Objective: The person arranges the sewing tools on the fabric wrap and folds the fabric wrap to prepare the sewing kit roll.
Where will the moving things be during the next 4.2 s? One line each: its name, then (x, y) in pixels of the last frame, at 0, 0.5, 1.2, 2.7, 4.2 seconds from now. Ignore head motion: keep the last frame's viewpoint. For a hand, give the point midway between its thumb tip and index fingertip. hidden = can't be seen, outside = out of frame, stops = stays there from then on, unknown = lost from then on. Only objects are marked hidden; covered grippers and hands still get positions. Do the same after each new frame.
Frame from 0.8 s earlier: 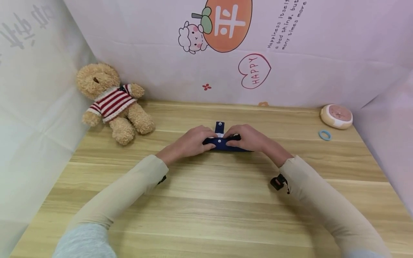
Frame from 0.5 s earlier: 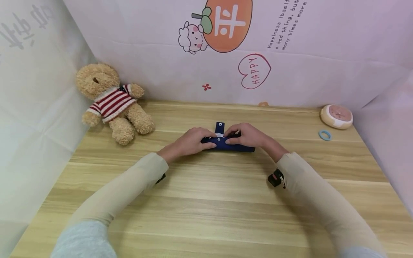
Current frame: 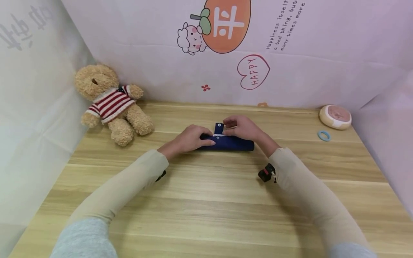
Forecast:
right hand: (227, 127) (226, 124) (225, 126) (224, 136) (223, 140)

